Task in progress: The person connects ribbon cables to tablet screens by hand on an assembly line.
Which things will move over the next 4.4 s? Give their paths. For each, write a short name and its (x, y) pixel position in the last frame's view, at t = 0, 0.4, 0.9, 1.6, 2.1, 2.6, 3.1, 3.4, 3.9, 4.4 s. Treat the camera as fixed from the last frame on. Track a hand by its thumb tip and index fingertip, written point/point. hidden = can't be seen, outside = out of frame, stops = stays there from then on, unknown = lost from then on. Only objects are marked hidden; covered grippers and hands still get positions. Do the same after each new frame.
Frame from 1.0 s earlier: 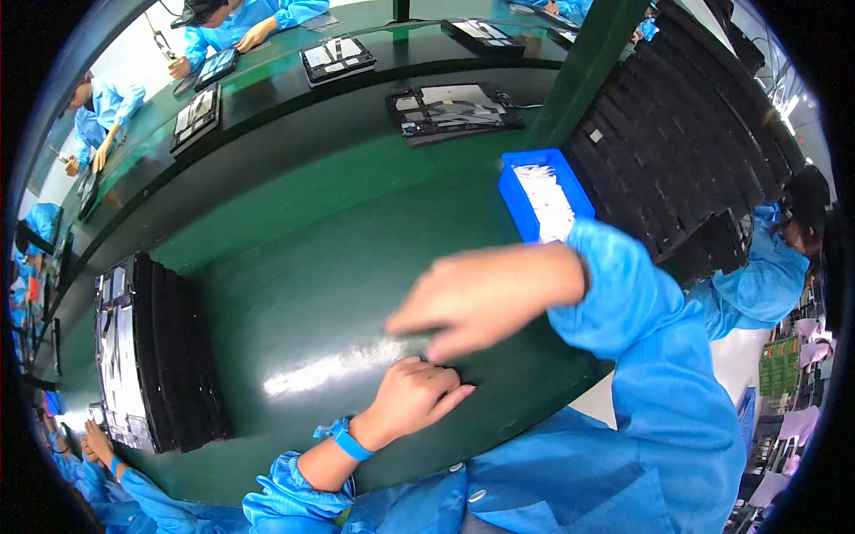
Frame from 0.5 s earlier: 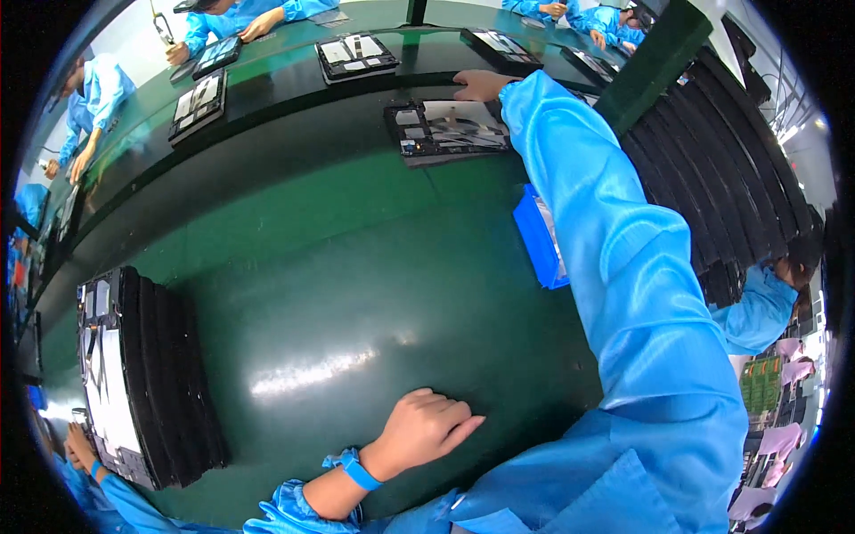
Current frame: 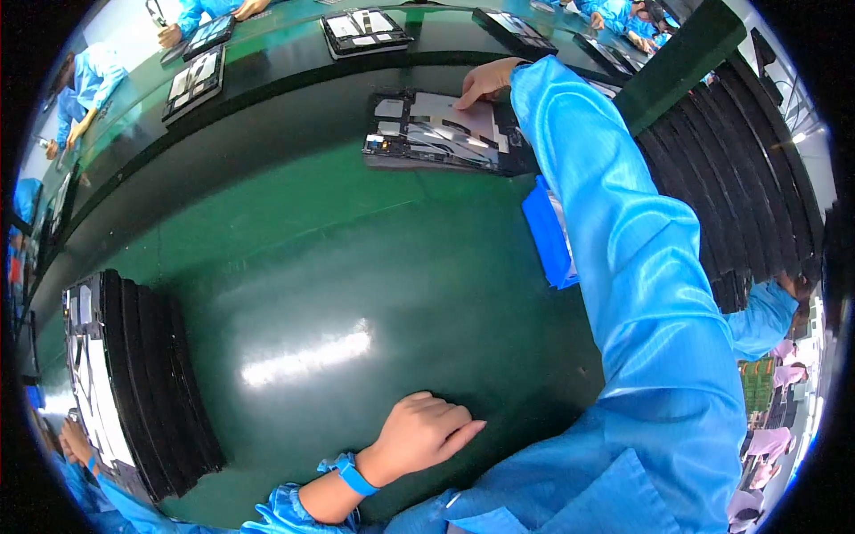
tablet screen assembly: (448, 132) (423, 103) (416, 307) (432, 353) (443, 359) stops
wide black ribbon cable: (448, 139) (426, 122) (411, 324) (439, 387) (439, 387) (467, 466) (473, 484) (447, 384) (434, 383) (429, 378)
narrow black ribbon cable: hidden (541, 146) (470, 433) (500, 457) stops
left hand: (482, 426)/(460, 431) (484, 410)/(466, 416) (357, 400)/(335, 347) (395, 431)/(381, 394) (407, 400)/(399, 380) (435, 443)/(443, 446) (445, 468)/(453, 470) (442, 395)/(433, 391) (429, 386)/(420, 384) (415, 378)/(406, 353)
right hand: (457, 110)/(470, 107) (449, 75)/(446, 60) (479, 282)/(460, 237) (502, 355)/(496, 305) (496, 343)/(476, 333) (471, 399)/(462, 393) (470, 400)/(471, 396) (608, 226)/(612, 213) (488, 414)/(470, 399) (470, 424)/(443, 383)

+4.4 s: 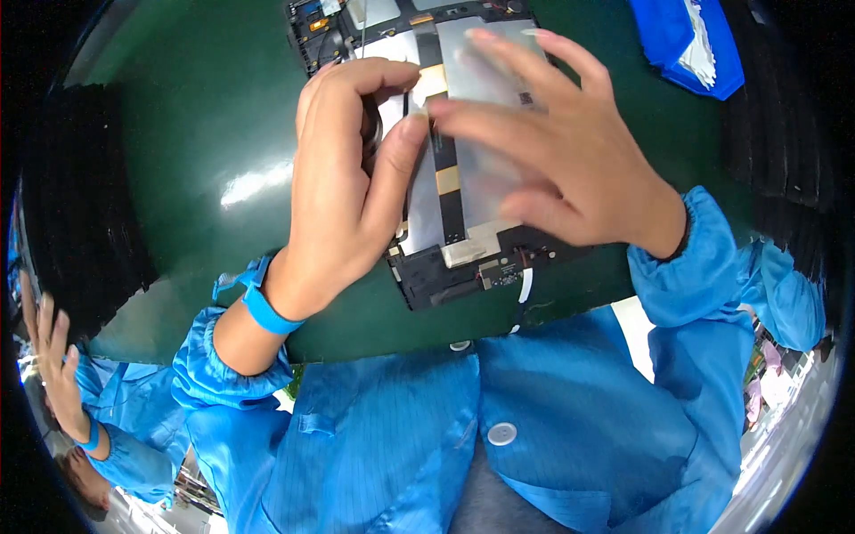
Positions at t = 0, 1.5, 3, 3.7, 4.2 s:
wide black ribbon cable: (441, 140) (476, 147) stops
narrow black ribbon cable: (522, 300) (548, 321) (574, 213) (554, 206) (544, 207)
left hand: (414, 124)/(404, 76) (507, 298)/(530, 291) (574, 175)/(576, 174) (557, 169)/(548, 171) (543, 168)/(533, 169)
right hand: (498, 226)/(462, 144) (549, 280)/(526, 254) (726, 187)/(734, 174) (589, 286)/(594, 282) (580, 284)/(587, 283)

